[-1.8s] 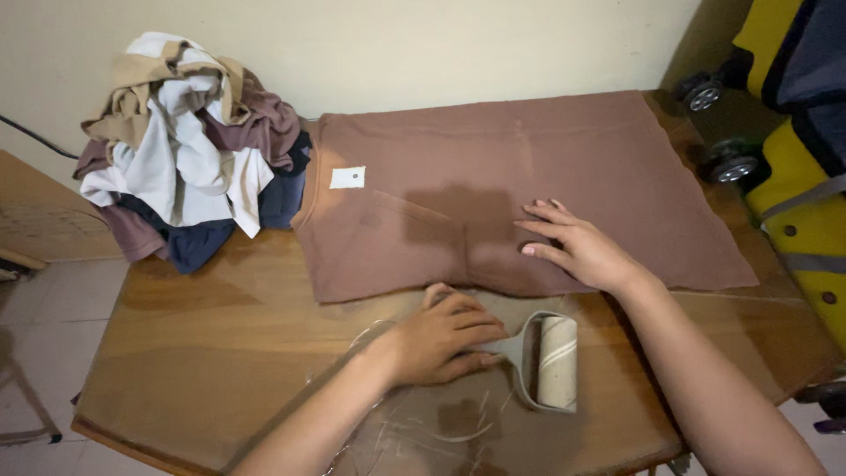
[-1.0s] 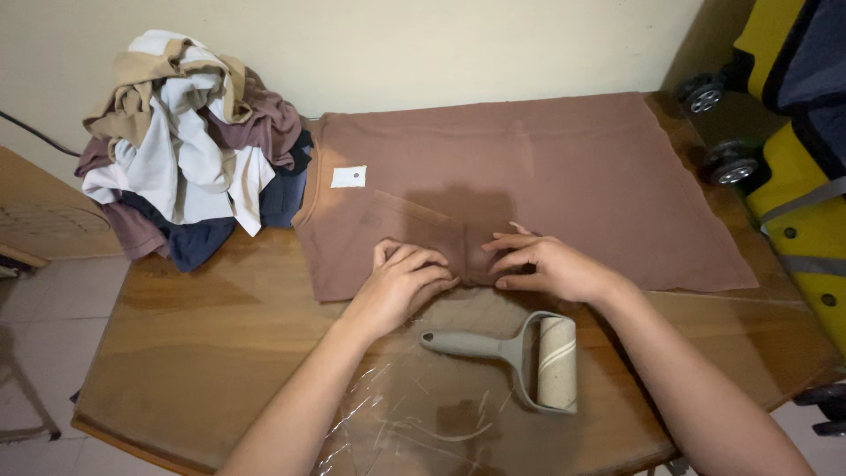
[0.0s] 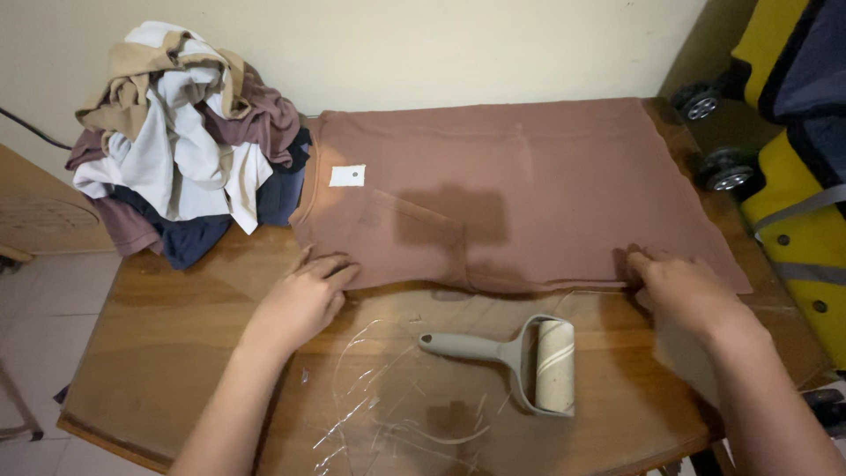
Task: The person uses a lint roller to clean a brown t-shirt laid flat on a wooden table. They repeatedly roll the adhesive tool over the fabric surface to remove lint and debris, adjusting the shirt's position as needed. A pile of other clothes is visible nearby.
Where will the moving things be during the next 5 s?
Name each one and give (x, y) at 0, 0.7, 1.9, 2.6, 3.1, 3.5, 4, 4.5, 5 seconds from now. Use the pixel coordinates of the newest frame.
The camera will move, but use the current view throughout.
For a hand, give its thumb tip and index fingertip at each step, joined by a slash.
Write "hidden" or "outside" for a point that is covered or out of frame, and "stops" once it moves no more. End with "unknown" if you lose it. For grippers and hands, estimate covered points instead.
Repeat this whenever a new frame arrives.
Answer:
brown t-shirt: (505, 198) (502, 201) (493, 180) stops
left hand: (337, 296)/(355, 267) (328, 307)/(341, 286) (356, 197)/(346, 187) (468, 194)/(450, 185) (476, 212)/(487, 191) (477, 221)/(477, 192) (424, 227)/(424, 203) (368, 242)/(354, 203) (338, 231)/(314, 198)
right hand: (644, 291)/(637, 274) (709, 294)/(710, 289) (612, 193)/(605, 179) (571, 194)/(584, 193) (557, 204)/(569, 170) (559, 206)/(567, 171) (537, 214)/(534, 174) (510, 249)/(503, 211) (511, 251)/(505, 212)

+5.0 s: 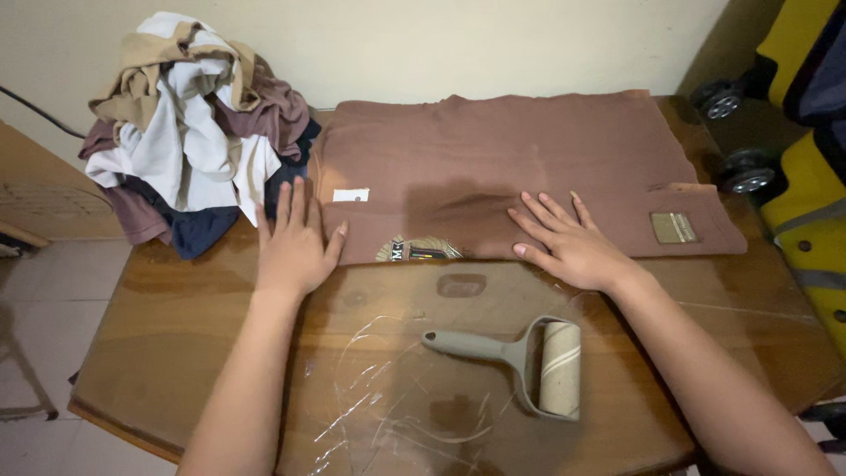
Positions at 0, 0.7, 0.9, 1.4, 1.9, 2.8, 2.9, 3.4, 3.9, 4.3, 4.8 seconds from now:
left hand: (342, 227)/(318, 193) (367, 233)/(348, 200) (332, 223)/(314, 201) (316, 225)/(293, 228) (304, 209)/(289, 215) (339, 204)/(327, 203) (336, 203)/(326, 204) (336, 207)/(328, 191) (406, 236)/(384, 199) (453, 252)/(451, 210) (474, 379)/(479, 335)
right hand: (519, 251)/(513, 210) (541, 243)/(540, 203) (545, 241)/(545, 202) (562, 227)/(569, 188) (557, 229)/(565, 185) (664, 184)/(656, 179) (664, 185)/(655, 180) (647, 181)/(647, 162) (583, 209)/(595, 174) stops

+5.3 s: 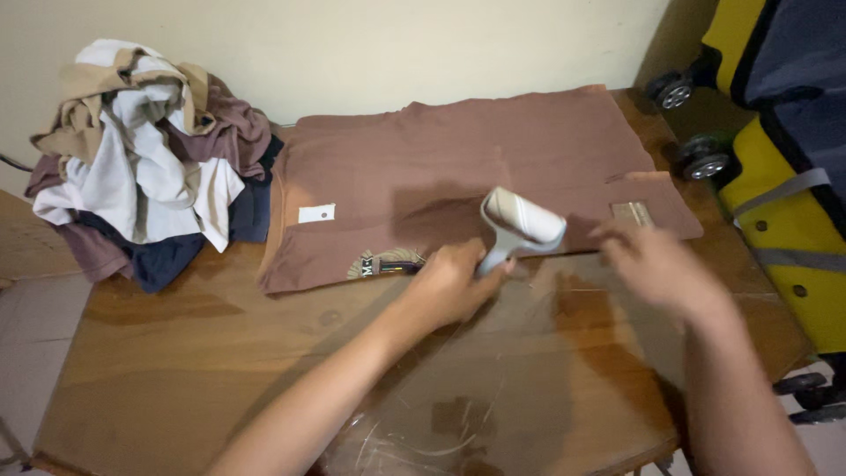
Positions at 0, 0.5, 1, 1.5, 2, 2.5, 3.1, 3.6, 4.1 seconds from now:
gray lint roller: (513, 234) (548, 232) (679, 219) (657, 200) (656, 196) (678, 239) (681, 226) (635, 240) (629, 233)
left hand: (508, 269)/(478, 270) (521, 253)/(520, 243) (581, 243)/(579, 228) (614, 252)/(605, 223) (609, 251)/(605, 225) (607, 251)/(604, 223) (586, 229)/(584, 212) (556, 243)/(543, 211) (556, 246)/(542, 212)
right hand: (600, 244)/(594, 235) (542, 261)/(563, 258) (701, 249)/(708, 221) (675, 228)/(677, 201) (669, 212)/(667, 192) (707, 257)/(701, 241) (702, 250)/(698, 229) (659, 265)/(652, 240) (656, 251)/(650, 238)

